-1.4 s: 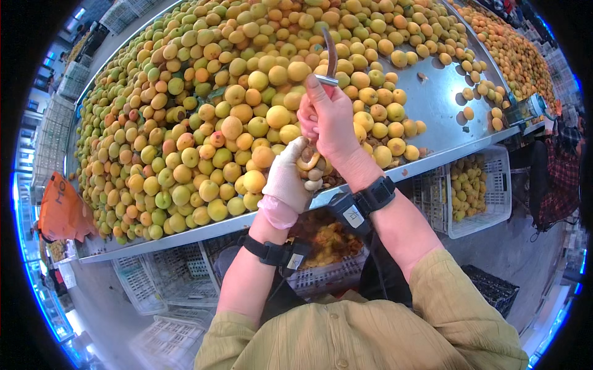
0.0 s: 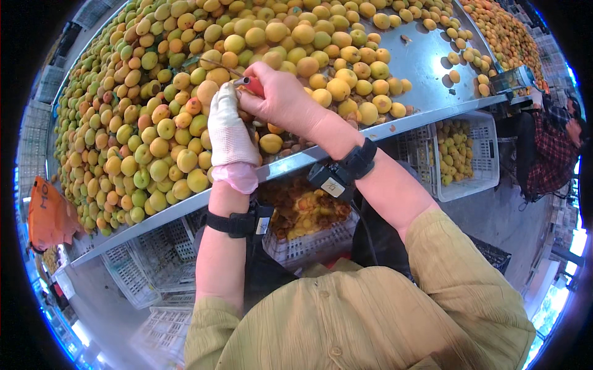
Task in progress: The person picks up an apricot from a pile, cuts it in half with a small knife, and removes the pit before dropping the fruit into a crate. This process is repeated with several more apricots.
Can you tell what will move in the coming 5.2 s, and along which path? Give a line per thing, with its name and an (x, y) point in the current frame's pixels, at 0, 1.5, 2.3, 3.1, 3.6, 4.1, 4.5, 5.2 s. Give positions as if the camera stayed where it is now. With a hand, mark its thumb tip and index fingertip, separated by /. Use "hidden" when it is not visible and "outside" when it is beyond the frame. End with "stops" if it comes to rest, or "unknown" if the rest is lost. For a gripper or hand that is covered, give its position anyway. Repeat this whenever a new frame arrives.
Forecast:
curved knife with red handle: (241, 80) (302, 34) (191, 92) (169, 94) (175, 84) (167, 86) (162, 92) (160, 88)
halved orange apricot: (237, 96) (244, 119) hidden hidden hidden hidden hidden hidden
left hand: (225, 88)/(238, 84) (218, 104)/(254, 96) (218, 115)/(227, 102) (197, 108)/(204, 94) (204, 99)/(208, 88) (194, 95)/(204, 87) (187, 99)/(197, 90) (186, 97)/(198, 85)
right hand: (236, 97)/(249, 84) (280, 40)/(287, 45) (281, 108)/(278, 80) (308, 140)/(308, 94) (343, 239)/(336, 196) (367, 211)/(374, 167) (298, 83)/(319, 61) (293, 30)/(303, 25)

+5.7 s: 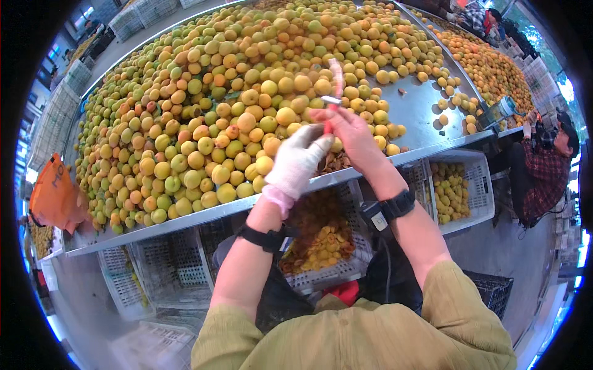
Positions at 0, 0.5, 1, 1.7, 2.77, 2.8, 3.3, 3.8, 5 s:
curved knife with red handle: (333, 102) (349, 112) (335, 129) (328, 140) (309, 146) (309, 146) (312, 144) (333, 142) (326, 142)
yellow-orange apricot: (272, 146) (272, 146) (286, 129) (284, 132) (293, 131) (293, 131) (290, 129) (295, 131) (283, 121)
left hand: (325, 134)/(322, 128) (277, 150)/(259, 147) (291, 134)/(284, 116) (293, 141)/(284, 118) (290, 130)/(299, 122) (290, 129)/(300, 122) (286, 129)/(292, 121) (303, 134)/(295, 120) (282, 121)/(285, 113)
right hand: (330, 113)/(320, 112) (344, 118)/(343, 125) (331, 134)/(335, 144) (324, 146)/(333, 150) (303, 154)/(309, 158) (302, 154)/(308, 158) (310, 152)/(316, 159) (332, 151)/(336, 157) (323, 153)/(328, 159)

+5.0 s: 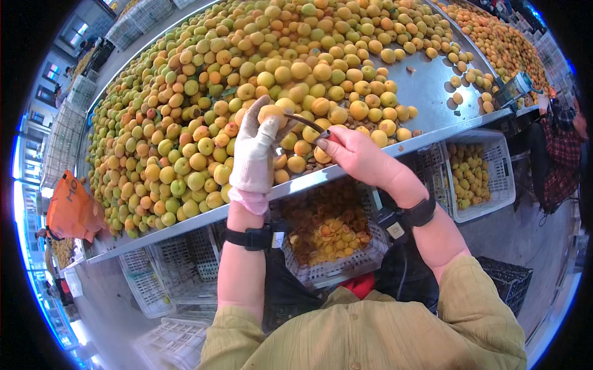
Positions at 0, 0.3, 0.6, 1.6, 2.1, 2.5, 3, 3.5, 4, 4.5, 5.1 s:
curved knife with red handle: (323, 133) (317, 140) (316, 141) (313, 143) (308, 143) (299, 142) (303, 143) (316, 117) (340, 122) (345, 120) (345, 120)
yellow-orange apricot: (271, 117) (275, 116) (276, 121) (290, 122) (290, 127) (282, 125) (280, 126) (262, 119) (295, 121) (295, 128) (296, 127)
left hand: (270, 117)/(275, 106) (268, 121)/(284, 107) (273, 121)/(277, 109) (282, 122)/(293, 115) (275, 122)/(292, 118) (266, 123)/(290, 118) (268, 122)/(287, 116) (254, 119)/(271, 113) (289, 121)/(290, 111) (279, 112)/(289, 114) (284, 112)/(290, 121)
right hand: (320, 145)/(327, 151) (312, 149)/(317, 152) (310, 154)/(316, 157) (306, 157)/(311, 156) (300, 157)/(306, 160) (295, 155)/(305, 150) (297, 155)/(302, 151) (311, 128)/(319, 129) (319, 107)/(319, 107) (297, 121)/(307, 123) (297, 119)/(300, 129)

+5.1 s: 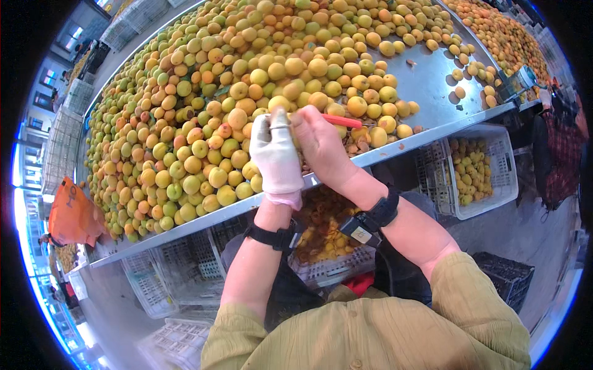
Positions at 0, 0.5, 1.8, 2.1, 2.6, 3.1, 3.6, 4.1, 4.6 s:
curved knife with red handle: (335, 119) (335, 119) (335, 119) (335, 119) (335, 119) (320, 117) (336, 76) (332, 82) (294, 119)
yellow-orange apricot: (290, 128) (302, 129) (280, 131) (307, 119) (292, 135) (313, 158) hidden hidden hidden
yellow apricot: (279, 105) (279, 105) (279, 105) (279, 105) (279, 105) (279, 105) (276, 106) (274, 99) (250, 124)
left hand: (277, 112)/(283, 121) (299, 105)/(295, 123) (256, 116)/(263, 113) (273, 140)/(295, 153) (273, 125)/(293, 122) (313, 157)/(304, 152) (279, 108)/(260, 101) (270, 100)/(268, 85) (253, 129)/(248, 107)
right hand: (290, 119)/(294, 129) (305, 112)/(289, 131) (278, 143)/(283, 127) (307, 97)/(294, 118) (297, 101)/(280, 123) (328, 123)/(334, 115) (334, 87)/(339, 79) (321, 91)/(324, 94) (290, 130)/(296, 135)

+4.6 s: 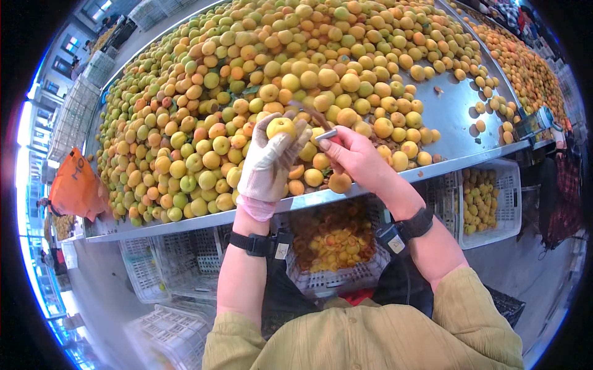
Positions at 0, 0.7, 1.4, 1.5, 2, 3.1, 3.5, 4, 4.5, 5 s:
curved knife with red handle: (328, 133) (324, 145) (316, 151) (317, 147) (329, 148) (325, 156) (324, 157) (314, 150) (337, 135) (335, 123)
yellow apricot: (282, 130) (275, 132) (295, 128) (296, 128) (298, 135) (294, 134) (293, 131) (301, 133) (286, 128) (311, 138)
left hand: (285, 136)/(281, 113) (284, 138)/(277, 113) (282, 129)/(303, 116) (291, 128)/(304, 116) (298, 134)/(293, 120) (294, 133)/(293, 123) (294, 133)/(302, 126) (298, 131)/(304, 133) (274, 125)/(294, 119) (291, 119)/(303, 118)
right hand: (321, 143)/(324, 148) (318, 155)/(327, 152) (308, 156)/(315, 148) (311, 154)/(320, 148) (323, 160)/(333, 157) (320, 167)/(331, 164) (318, 166)/(323, 163) (308, 159)/(318, 155) (318, 141)/(325, 139) (315, 130)/(327, 129)

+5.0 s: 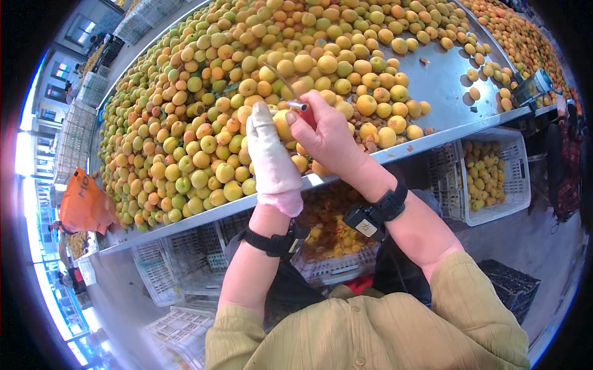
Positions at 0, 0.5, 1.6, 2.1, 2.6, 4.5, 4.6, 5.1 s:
curved knife with red handle: (298, 105) (295, 108) (305, 112) (362, 93) (357, 116) (359, 95) (421, 67) (357, 114)
yellow apricot: (285, 125) (287, 123) (294, 134) (351, 108) (333, 103) (296, 152) (307, 175) hidden
left hand: (262, 110)/(276, 106) (257, 107)/(270, 110) (266, 104)/(280, 113) (359, 64)/(346, 91) (325, 73)/(330, 84) (287, 128)/(303, 133) (301, 142)/(316, 158) (359, 171)/(357, 151)
right hand: (284, 116)/(300, 113) (275, 121)/(296, 117) (286, 125)/(300, 124) (356, 73)/(341, 103) (350, 72)/(340, 111) (338, 116)/(344, 118) (404, 72)/(413, 74) (338, 121)/(330, 121)

